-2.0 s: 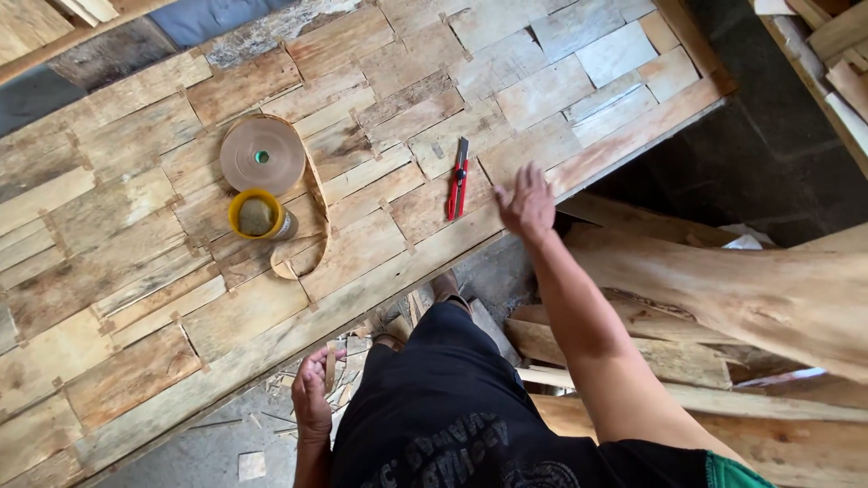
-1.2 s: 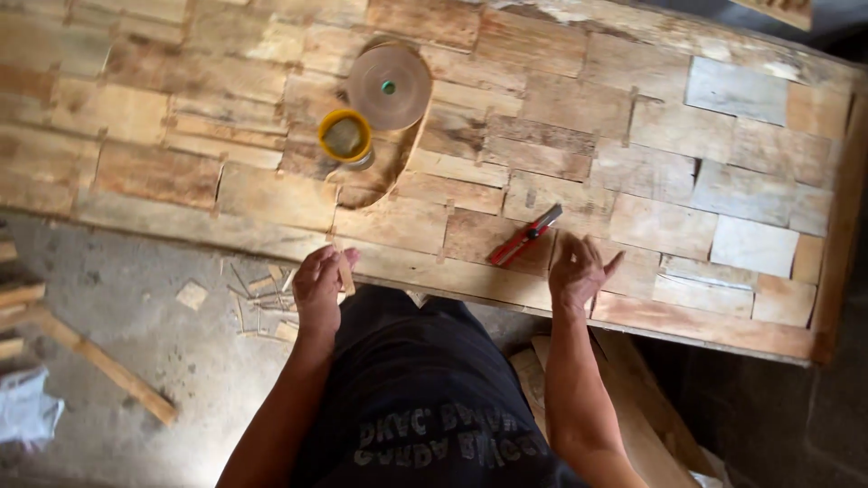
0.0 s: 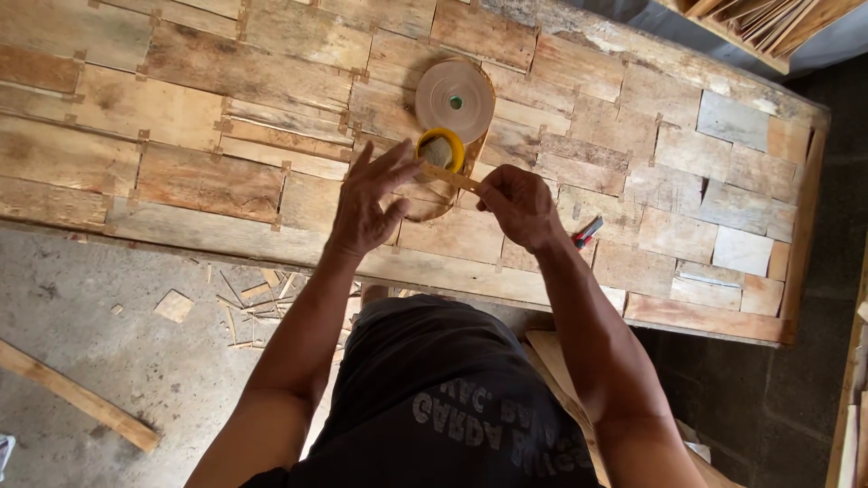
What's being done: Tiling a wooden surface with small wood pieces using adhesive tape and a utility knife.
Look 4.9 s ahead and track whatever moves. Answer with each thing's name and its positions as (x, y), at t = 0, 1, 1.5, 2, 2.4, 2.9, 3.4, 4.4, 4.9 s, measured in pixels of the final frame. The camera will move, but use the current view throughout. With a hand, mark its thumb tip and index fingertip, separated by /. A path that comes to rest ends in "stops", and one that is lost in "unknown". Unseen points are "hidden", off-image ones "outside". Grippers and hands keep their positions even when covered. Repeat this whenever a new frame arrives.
short brown tape strip: (450, 176) (440, 153) (455, 176) (434, 152) (453, 177) (452, 190) (453, 174) (440, 178) (424, 194)
left hand: (409, 198)/(422, 159) (456, 167)/(403, 141) (443, 156)/(392, 140) (445, 159)/(392, 140) (437, 150)/(387, 142) (443, 191)/(438, 181) (441, 184)/(434, 182) (442, 180)/(442, 195) (420, 213)/(420, 219)
right hand: (479, 187)/(478, 192) (458, 164)/(459, 177) (470, 179)/(473, 188) (448, 157)/(451, 171) (470, 183)/(474, 193) (473, 184)/(479, 183) (477, 166)/(473, 162) (437, 168)/(477, 132) (461, 152)/(483, 132)

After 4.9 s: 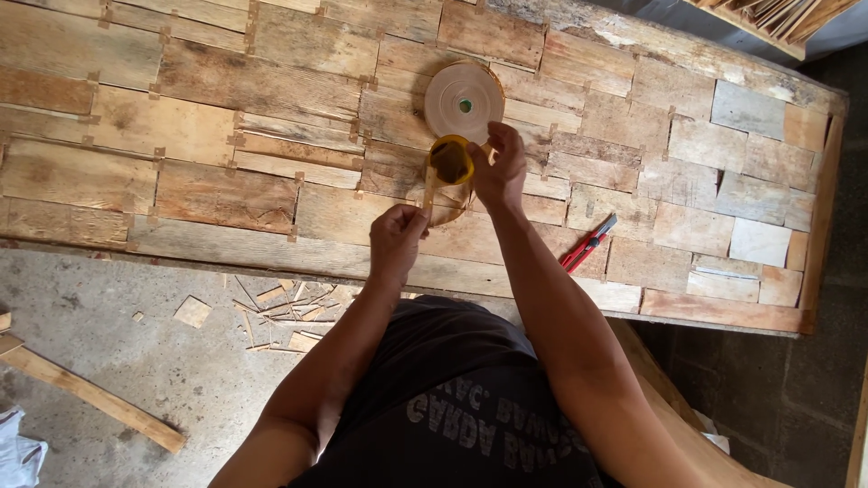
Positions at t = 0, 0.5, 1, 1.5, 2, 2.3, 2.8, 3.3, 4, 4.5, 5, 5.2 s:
red utility knife: (589, 244) (589, 244) (589, 244) (589, 244) (630, 233) (645, 228) (713, 225) (707, 239) (723, 232) stops
short brown tape strip: (430, 191) (382, 203) (398, 201) (436, 213) (521, 218) (600, 227) (688, 218) (717, 188) (731, 193) (734, 200) (729, 201) (749, 181)
left hand: (427, 211)/(426, 217) (380, 206)/(379, 198) (392, 213)/(392, 211) (429, 221)/(432, 225) (513, 229)/(516, 231) (597, 232)/(603, 229) (679, 230)/(688, 236) (707, 197)/(714, 201) (724, 205)/(727, 210) (728, 211)/(731, 215) (727, 210)/(724, 211) (748, 190)/(739, 189)
right hand: (467, 148)/(489, 127) (567, 284)/(553, 295) (598, 306)/(572, 271) (602, 278)/(615, 289) (589, 233)/(617, 232) (610, 244)/(618, 233) (674, 233)/(677, 231) (667, 253)/(676, 236) (727, 187)/(719, 181) (722, 180)/(718, 168) (751, 202)/(747, 193) (772, 213)/(767, 204)

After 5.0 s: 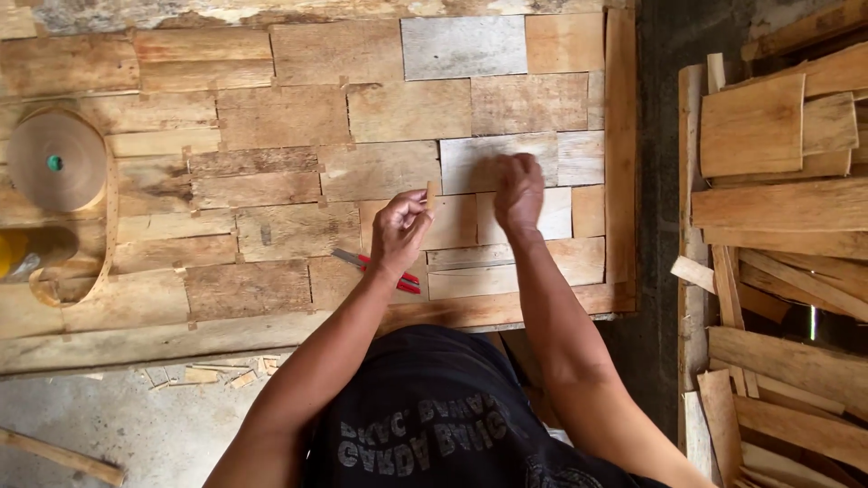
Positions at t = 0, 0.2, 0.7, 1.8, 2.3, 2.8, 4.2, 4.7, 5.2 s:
red utility knife: (373, 268) (373, 268) (373, 268) (373, 268) (373, 268) (373, 268) (362, 265) (469, 229) (498, 172)
short brown tape strip: (430, 199) (456, 161) (469, 151) (471, 184) (473, 199) (429, 239) (326, 210) (377, 192) hidden
left hand: (431, 213)/(426, 216) (454, 175)/(448, 175) (467, 158)/(462, 158) (467, 195)/(470, 185) (467, 210)/(467, 207) (438, 238)/(403, 205) (339, 207)/(333, 209) (392, 194)/(380, 182) (447, 201)/(457, 183)
right hand: (505, 173)/(497, 163) (551, 175)/(545, 163) (537, 178)/(543, 162) (490, 165)/(481, 170) (485, 182)/(486, 185) (453, 238)/(450, 232) (369, 278)/(369, 258) (464, 245)/(468, 236) (504, 191)/(506, 161)

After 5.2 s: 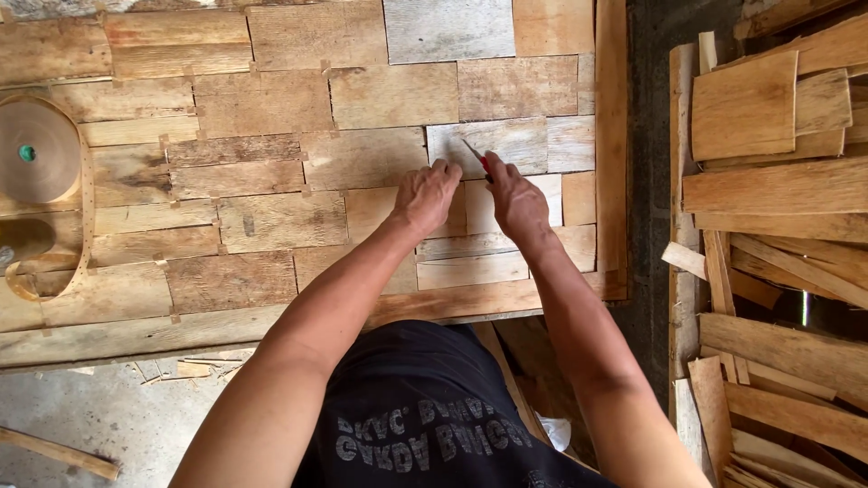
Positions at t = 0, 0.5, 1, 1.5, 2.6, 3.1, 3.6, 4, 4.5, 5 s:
red utility knife: (484, 163) (466, 140) (516, 147) (541, 161) (465, 145) (460, 141) (454, 137) (480, 154) (512, 175) (481, 146)
left hand: (434, 193)/(443, 175) (440, 176)/(442, 164) (438, 169)/(440, 162) (442, 172)/(443, 159) (445, 167)/(446, 156) (444, 165)/(445, 157) (442, 162)/(442, 149) (437, 159)/(441, 138) (442, 154)/(439, 145) (439, 163)/(436, 144)
right hand: (490, 182)/(492, 152) (480, 158)/(471, 127) (531, 159)/(529, 135) (536, 178)/(546, 153) (489, 175)/(472, 135) (486, 170)/(466, 131) (481, 160)/(460, 127) (504, 161)/(476, 138) (540, 191)/(519, 163) (500, 161)/(483, 134)

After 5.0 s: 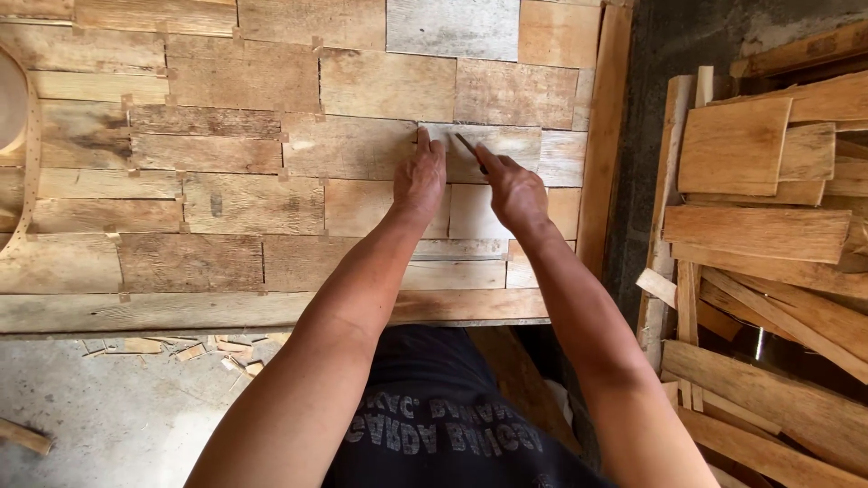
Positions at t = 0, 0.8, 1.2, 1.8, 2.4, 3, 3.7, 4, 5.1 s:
red utility knife: (475, 156) (451, 140) (442, 129) (468, 159) (509, 198) (574, 148) (576, 142) (578, 141) (465, 149)
left hand: (429, 167)/(429, 147) (423, 168)/(423, 143) (428, 163)/(430, 148) (429, 162)/(428, 151) (434, 169)/(434, 154) (445, 176)/(433, 151) (449, 177)/(435, 156) (447, 175)/(437, 155) (434, 172)/(436, 148)
right hand: (493, 173)/(479, 143) (471, 162)/(455, 129) (470, 147)/(448, 122) (498, 172)/(473, 148) (535, 214)/(512, 192) (554, 163)/(573, 156) (548, 152)/(566, 150) (545, 151)/(567, 149) (475, 167)/(468, 135)

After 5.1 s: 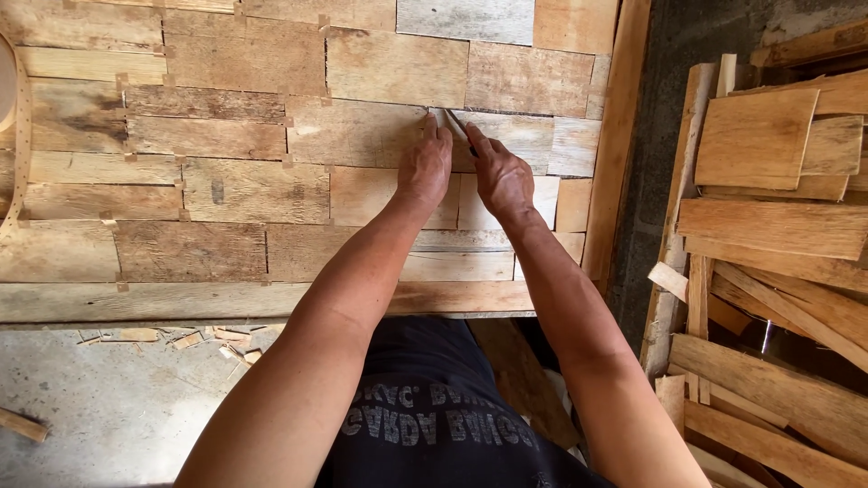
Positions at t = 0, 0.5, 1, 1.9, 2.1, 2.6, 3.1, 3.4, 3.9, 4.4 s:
red utility knife: (468, 137) (462, 130) (459, 133) (530, 178) (517, 218) (483, 267) (495, 267) stops
left hand: (435, 161)/(438, 135) (440, 153)/(438, 138) (439, 150)/(436, 130) (435, 142)/(434, 129) (437, 146)/(437, 130) (442, 157)/(435, 131) (431, 134)/(416, 127) (432, 132)/(421, 124) (432, 133)/(417, 125) (416, 126)/(413, 132)
right hand: (478, 156)/(471, 122) (490, 156)/(466, 120) (487, 155)/(468, 128) (538, 183)/(529, 166) (519, 229)/(513, 224) (502, 253)/(505, 233) (557, 146)/(558, 151) (557, 144)/(558, 151) (557, 144)/(559, 150) (565, 145)/(569, 143)

